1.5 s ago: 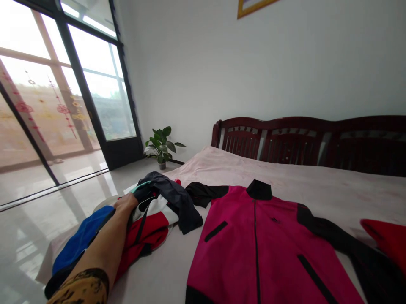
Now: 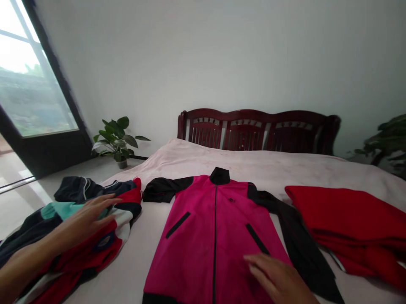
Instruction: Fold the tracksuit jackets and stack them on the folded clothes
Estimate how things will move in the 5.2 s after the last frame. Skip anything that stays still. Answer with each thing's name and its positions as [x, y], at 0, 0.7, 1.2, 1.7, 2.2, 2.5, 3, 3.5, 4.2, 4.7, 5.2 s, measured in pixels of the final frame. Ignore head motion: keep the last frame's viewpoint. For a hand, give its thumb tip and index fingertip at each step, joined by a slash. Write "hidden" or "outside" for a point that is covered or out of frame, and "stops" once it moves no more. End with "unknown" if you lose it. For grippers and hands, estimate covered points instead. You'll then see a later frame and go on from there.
pink and black tracksuit jacket: [215, 236] [215, 236] [216, 219] [216, 213] [216, 216] [217, 217] [216, 222] [216, 223] [215, 238] stops
left hand: [115, 214]/[121, 204] [222, 242]/[223, 221] [226, 243]/[223, 222] [221, 229]/[219, 217] [219, 179]/[217, 180] [220, 183]/[218, 187] [165, 186]/[160, 180] [129, 167]/[132, 163] [190, 227]/[191, 214] [189, 230]/[190, 217] [189, 232]/[191, 220]

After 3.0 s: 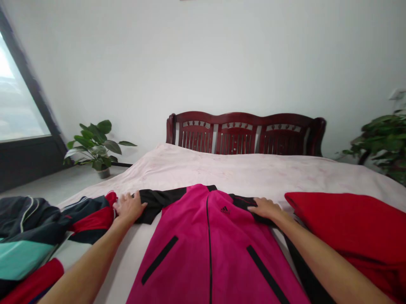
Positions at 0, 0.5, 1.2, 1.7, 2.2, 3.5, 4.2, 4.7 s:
pink and black tracksuit jacket: [210, 245] [211, 249] [210, 272] [210, 272] [210, 272] [210, 272] [207, 243] [205, 241]
pile of multicolored tracksuit jackets: [44, 247] [44, 247] [44, 247] [44, 247] [44, 247] outside [44, 245] [44, 245]
left hand: [147, 201]/[141, 193] [97, 180]/[102, 174] [178, 256]/[179, 236] [176, 261]/[178, 240] [176, 264]/[179, 244] [83, 253]/[95, 251] [182, 204]/[177, 197] [184, 187]/[182, 178]
right hand: [247, 205]/[251, 200] [263, 205]/[261, 205] [282, 284]/[268, 264] outside [389, 241]/[404, 251] [314, 267]/[306, 255] [259, 209]/[262, 207] [261, 193]/[261, 188]

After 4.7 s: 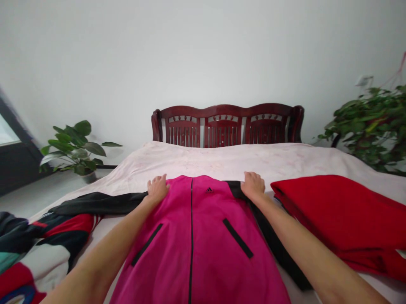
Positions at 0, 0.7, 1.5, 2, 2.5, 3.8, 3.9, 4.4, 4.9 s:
pink and black tracksuit jacket: [192, 232] [193, 252] [193, 252] [193, 252] [194, 231] [191, 222] [194, 227] [194, 238] [194, 238]
left hand: [169, 183]/[166, 175] [144, 263]/[143, 242] [124, 289]/[125, 259] [180, 256]/[180, 236] [177, 241]/[178, 236] [181, 157]/[180, 157] [186, 163]/[183, 159] [162, 199]/[158, 193] [135, 259]/[127, 240]
right hand: [242, 181]/[243, 177] [259, 255]/[258, 237] [269, 274]/[268, 255] [222, 196]/[220, 197] [206, 195]/[202, 195] [231, 165]/[231, 165] [225, 174]/[227, 171] [232, 208]/[233, 198] [259, 257]/[262, 237]

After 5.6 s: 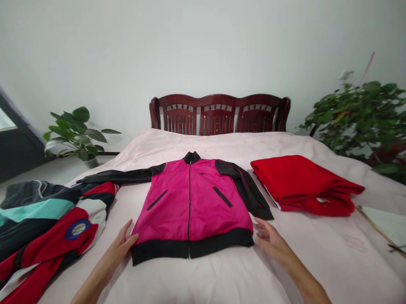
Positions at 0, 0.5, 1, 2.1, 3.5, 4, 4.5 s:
pink and black tracksuit jacket: [190, 204] [190, 201] [190, 201] [192, 205] [190, 194] [191, 200] [191, 201]
left hand: [137, 230]/[132, 219] [144, 247]/[141, 223] [120, 246]/[132, 229] [163, 198]/[165, 195] [124, 143]/[126, 142] [148, 207]/[149, 198] [148, 220]/[152, 212]
right hand: [255, 234]/[253, 217] [249, 220]/[240, 212] [269, 237]/[253, 219] [215, 203]/[216, 192] [217, 202]/[216, 193] [225, 188]/[226, 182] [220, 173]/[222, 171]

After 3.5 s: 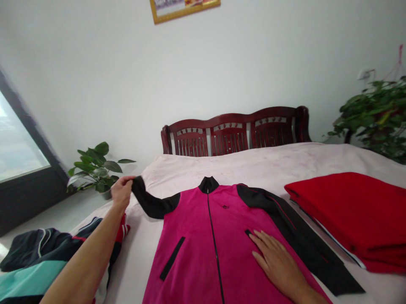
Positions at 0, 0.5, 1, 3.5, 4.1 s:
pink and black tracksuit jacket: [214, 241] [216, 247] [215, 250] [239, 256] [237, 255]
left hand: [133, 179]/[136, 177] [160, 266]/[162, 249] [160, 297]/[166, 275] [211, 226]/[210, 229] [209, 255]/[210, 253]
right hand: [253, 252]/[248, 235] [259, 228]/[258, 217] [249, 205]/[250, 202] unknown

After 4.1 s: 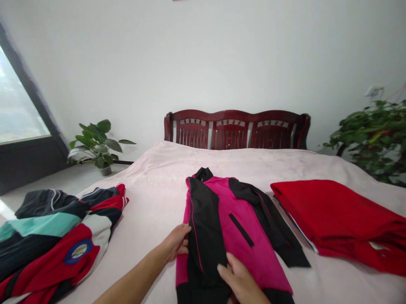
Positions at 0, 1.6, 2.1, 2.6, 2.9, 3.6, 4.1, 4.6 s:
pink and black tracksuit jacket: [219, 232] [217, 224] [212, 230] [212, 230] [213, 234] [216, 234] [213, 234] [201, 230]
left hand: [196, 227]/[197, 226] [192, 179]/[189, 179] [202, 198]/[198, 189] [210, 224]/[207, 209] [212, 261]/[217, 241] unknown

